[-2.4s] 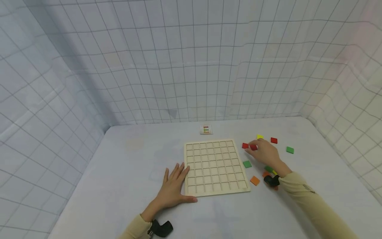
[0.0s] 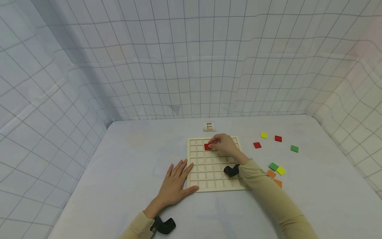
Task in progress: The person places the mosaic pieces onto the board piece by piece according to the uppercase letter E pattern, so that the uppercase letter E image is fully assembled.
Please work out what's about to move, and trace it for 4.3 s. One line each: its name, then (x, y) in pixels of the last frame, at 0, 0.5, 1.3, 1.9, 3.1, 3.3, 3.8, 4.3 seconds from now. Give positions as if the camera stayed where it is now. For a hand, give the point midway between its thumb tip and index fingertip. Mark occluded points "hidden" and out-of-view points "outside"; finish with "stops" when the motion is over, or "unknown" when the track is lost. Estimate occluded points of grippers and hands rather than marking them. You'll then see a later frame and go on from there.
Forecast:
right hand: (203, 145) (202, 145) (203, 146) (204, 148) (246, 143) (249, 145) (250, 146) (250, 149)

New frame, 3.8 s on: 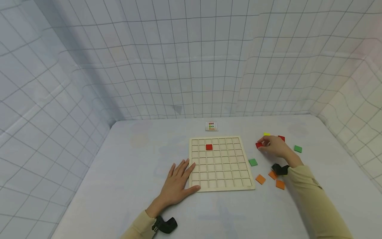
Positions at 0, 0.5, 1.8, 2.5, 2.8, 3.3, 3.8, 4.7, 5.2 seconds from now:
red square mosaic tile: (259, 145) (260, 148) (246, 145) (223, 145) (219, 145) stops
right hand: (252, 147) (253, 149) (241, 147) (219, 144) (215, 144) (212, 145) (214, 145) (224, 144) (259, 135)

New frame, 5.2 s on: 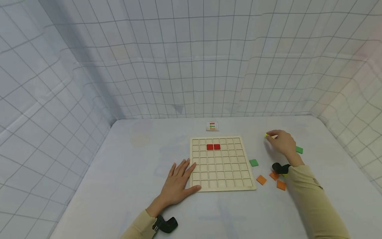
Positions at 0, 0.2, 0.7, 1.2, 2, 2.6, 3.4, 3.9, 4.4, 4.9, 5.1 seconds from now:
red square mosaic tile: (282, 139) (282, 139) (281, 140) (277, 146) (266, 147) (246, 143) (226, 146) stops
right hand: (260, 136) (268, 136) (274, 141) (271, 148) (259, 149) (238, 145) (221, 146) stops

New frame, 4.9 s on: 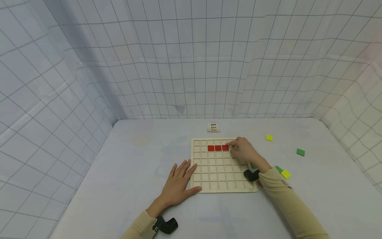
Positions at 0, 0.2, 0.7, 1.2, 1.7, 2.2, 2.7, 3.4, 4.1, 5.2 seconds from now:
yellow square mosaic tile: (269, 138) (269, 138) (269, 138) (269, 137) (268, 141) (266, 143) (263, 146) (231, 148) (213, 155) (211, 155)
right hand: (223, 147) (223, 148) (244, 140) (260, 138) (261, 142) (260, 145) (257, 145) (225, 149) (208, 153) (208, 155)

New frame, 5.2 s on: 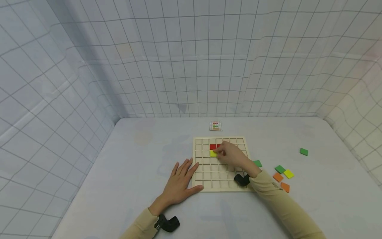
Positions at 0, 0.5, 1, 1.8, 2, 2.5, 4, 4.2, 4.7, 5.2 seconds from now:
green square mosaic tile: (257, 163) hidden hidden (258, 164) (259, 164) (252, 158) (214, 160) stops
right hand: (210, 154) (213, 155) (236, 157) (251, 166) (252, 166) (245, 159) (210, 159) (211, 159) (210, 161) (224, 164)

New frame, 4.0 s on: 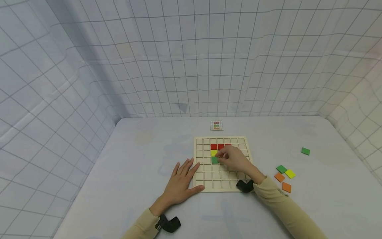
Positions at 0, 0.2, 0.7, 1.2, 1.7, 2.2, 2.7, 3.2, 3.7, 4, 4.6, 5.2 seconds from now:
green square mosaic tile: (281, 169) (281, 169) (281, 169) (281, 169) (282, 169) (282, 168) (279, 166) (274, 166) (270, 166) (262, 163) (230, 162) (222, 160)
right hand: (211, 159) (212, 159) (210, 161) (225, 164) (260, 165) (272, 169) (271, 168) (267, 167) (266, 168) (257, 163) (226, 162) (219, 159)

